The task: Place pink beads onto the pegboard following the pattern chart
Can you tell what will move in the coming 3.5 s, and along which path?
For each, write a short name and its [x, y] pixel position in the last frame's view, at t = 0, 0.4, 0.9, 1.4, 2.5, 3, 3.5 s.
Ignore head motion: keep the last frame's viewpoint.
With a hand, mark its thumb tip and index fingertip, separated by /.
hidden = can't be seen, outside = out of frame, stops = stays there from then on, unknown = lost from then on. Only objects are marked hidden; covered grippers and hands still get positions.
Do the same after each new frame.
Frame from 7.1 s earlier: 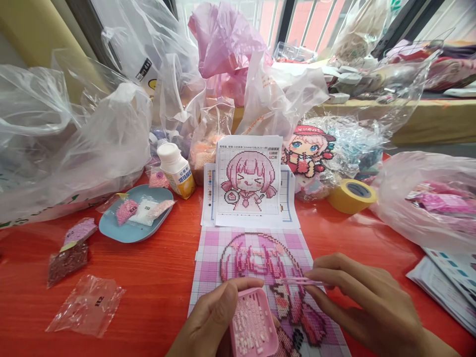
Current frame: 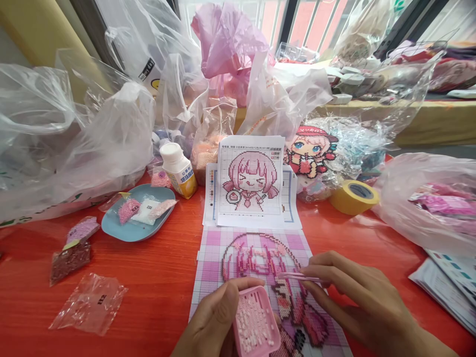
pink bead tray: hidden [250, 325] [250, 325] [251, 323] [265, 324] hidden hidden
pink tweezers: [300, 277] [298, 278] [298, 278] [298, 279] [292, 307] [298, 300] [301, 273]
right hand: [312, 278]/[304, 277] [305, 279]/[302, 282] [303, 280]/[301, 281] [303, 280]/[301, 280] [309, 307]/[296, 299] [318, 298]/[306, 296] [310, 274]/[303, 274]

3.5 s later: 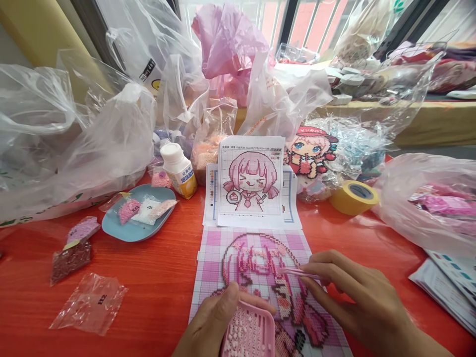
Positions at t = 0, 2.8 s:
pink tweezers: [301, 273] [291, 310]
right hand: [310, 274]/[303, 274] [310, 309]/[296, 302]

